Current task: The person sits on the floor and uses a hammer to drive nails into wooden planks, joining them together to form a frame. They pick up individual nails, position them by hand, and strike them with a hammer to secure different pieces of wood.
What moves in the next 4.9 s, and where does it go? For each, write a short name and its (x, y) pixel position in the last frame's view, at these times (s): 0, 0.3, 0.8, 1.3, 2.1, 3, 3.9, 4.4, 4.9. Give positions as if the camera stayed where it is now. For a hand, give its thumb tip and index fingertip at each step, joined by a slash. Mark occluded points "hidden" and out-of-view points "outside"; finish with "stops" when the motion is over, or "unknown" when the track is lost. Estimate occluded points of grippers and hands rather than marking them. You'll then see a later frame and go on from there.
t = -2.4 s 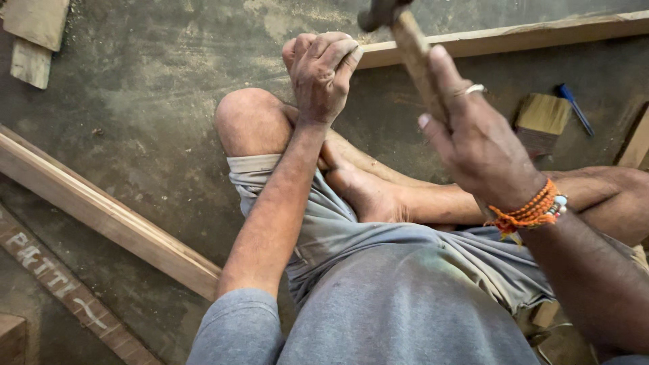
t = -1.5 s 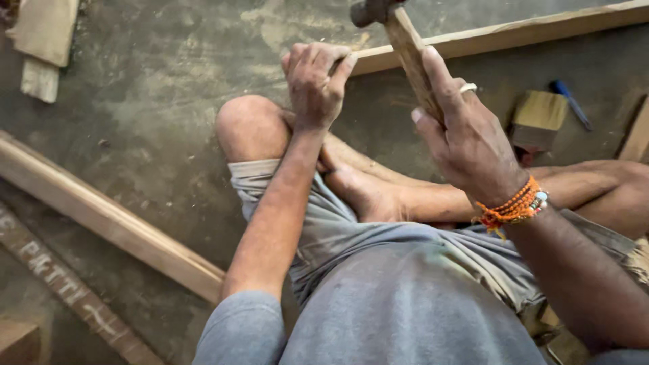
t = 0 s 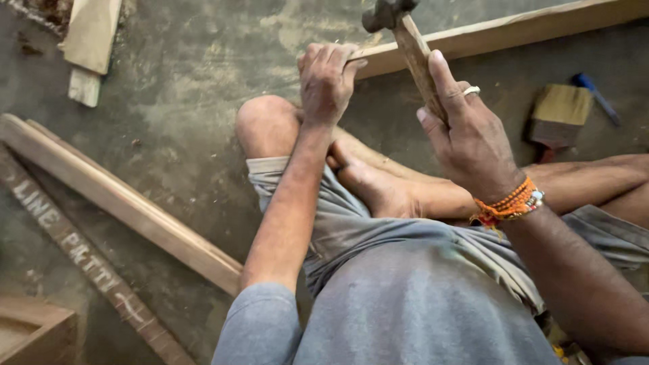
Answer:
wooden-handled hammer: (424, 76) (439, 84) (428, 92) (434, 124) (432, 172) stops
long thin wooden plank: (487, 36) (507, 29) (510, 32) (565, 14) (422, 45) (425, 47) (390, 50) (392, 45) (385, 50)
left hand: (359, 65)/(352, 54) (361, 65)/(353, 52) (364, 63)/(354, 51) (365, 57)/(358, 46) (240, 81)/(231, 72) (356, 66)/(351, 54) (364, 66)/(360, 53) (366, 65)/(361, 57) (365, 69)/(363, 66)
right hand: (419, 113)/(439, 48) (425, 111)/(456, 52) (415, 121)/(442, 52) (432, 150)/(441, 99) (476, 120)/(482, 114) (470, 109)/(476, 105) (422, 81)/(425, 73) (418, 69)/(423, 62) (407, 65)/(414, 61)

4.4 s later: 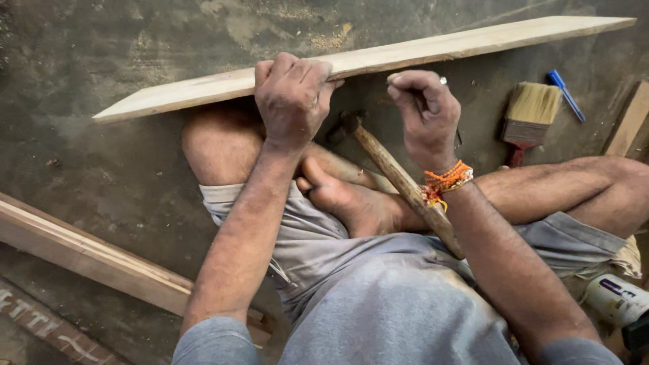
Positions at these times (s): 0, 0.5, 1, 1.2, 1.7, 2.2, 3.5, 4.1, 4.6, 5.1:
wooden-handled hammer: (400, 179) (400, 179) (400, 179) (400, 179) (400, 179) (400, 179) (377, 181) (421, 114) (419, 109) (437, 108)
long thin wooden plank: (365, 61) (357, 65) (352, 74) (348, 77) (341, 76) (338, 75) (346, 64) (372, 64) (372, 65) (377, 58)
left hand: (334, 81)/(328, 73) (333, 85)/(331, 83) (344, 83)/(330, 75) (341, 83)/(325, 73) (344, 79)/(333, 67) (343, 74)/(332, 65) (346, 51)/(340, 48) (359, 53)/(355, 49) (359, 53)/(356, 50) (361, 58)/(354, 40)
right hand: (393, 89)/(399, 82) (382, 84)/(391, 82) (396, 64)/(406, 59) (405, 57)/(413, 51) (390, 64)/(394, 62) (388, 65)/(390, 65) (362, 186)/(374, 156) (413, 165)/(444, 101) (418, 161)/(443, 94) (427, 165)/(462, 106)

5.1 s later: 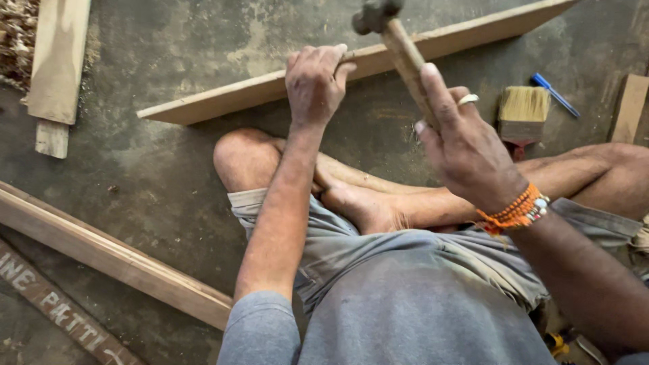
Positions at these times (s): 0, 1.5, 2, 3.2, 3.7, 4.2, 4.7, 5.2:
wooden-handled hammer: (417, 79) (401, 89) (456, 59) (436, 67) (396, 82) (406, 75) (399, 49) (420, 54)
right hand: (420, 132)/(432, 66) (424, 127)/(434, 64) (449, 60)/(446, 29) (432, 82)/(434, 33) (426, 108)/(422, 48) (424, 102)/(423, 40) (425, 58)/(426, 40) (438, 52)/(448, 50)

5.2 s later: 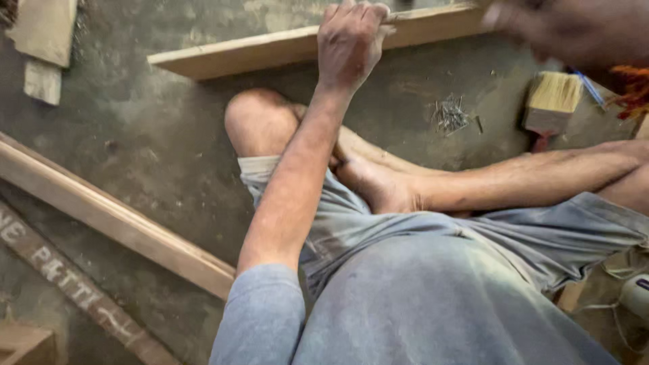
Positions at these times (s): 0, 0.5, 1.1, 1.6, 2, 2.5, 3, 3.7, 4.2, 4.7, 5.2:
wooden-handled hammer: (480, 10) (515, 15) (472, 52) (493, 76) (469, 79) (467, 91) (484, 63) (429, 164) (423, 161) stops
long thin wooden plank: (396, 30) (394, 35) (389, 39) (400, 35) (394, 38) (389, 38) (394, 31) (335, 44) (259, 47) (248, 47) (241, 49)
left hand: (388, 32)/(378, 22) (389, 33)/(380, 23) (393, 34)/(382, 22) (391, 31)/(382, 20) (389, 24)/(379, 17) (389, 27)/(377, 15) (392, 23)/(381, 10) (301, 45)/(293, 32) (249, 52)/(233, 28) (282, 50)/(269, 24) (345, 45)/(335, 7)
right hand: (487, 19)/(497, 19) (483, 40)/(497, 9) (461, 88)/(472, 24) (464, 108)/(478, 46) (454, 103)/(453, 51) (444, 97)/(478, 34) (455, 92)/(479, 25) (392, 143)/(388, 127) (448, 99)/(442, 88) (438, 101)/(440, 97) (432, 93)/(435, 87)

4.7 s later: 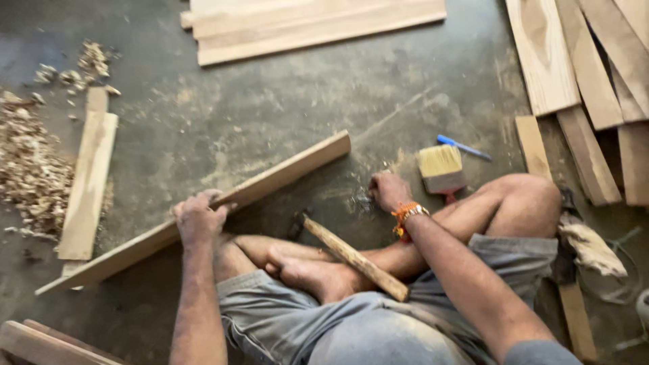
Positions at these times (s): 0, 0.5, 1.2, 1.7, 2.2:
long thin wooden plank: (208, 213) (199, 219) (206, 215) (194, 238) (173, 247)
left hand: (233, 205)/(220, 194) (273, 189)/(256, 171) (257, 189)/(245, 188) (285, 192)/(274, 186) (289, 191)/(276, 186)
right hand: (371, 194)/(372, 190) (365, 189)/(367, 183) (355, 180)/(357, 176) (372, 188)/(370, 187) (311, 168)/(311, 162)

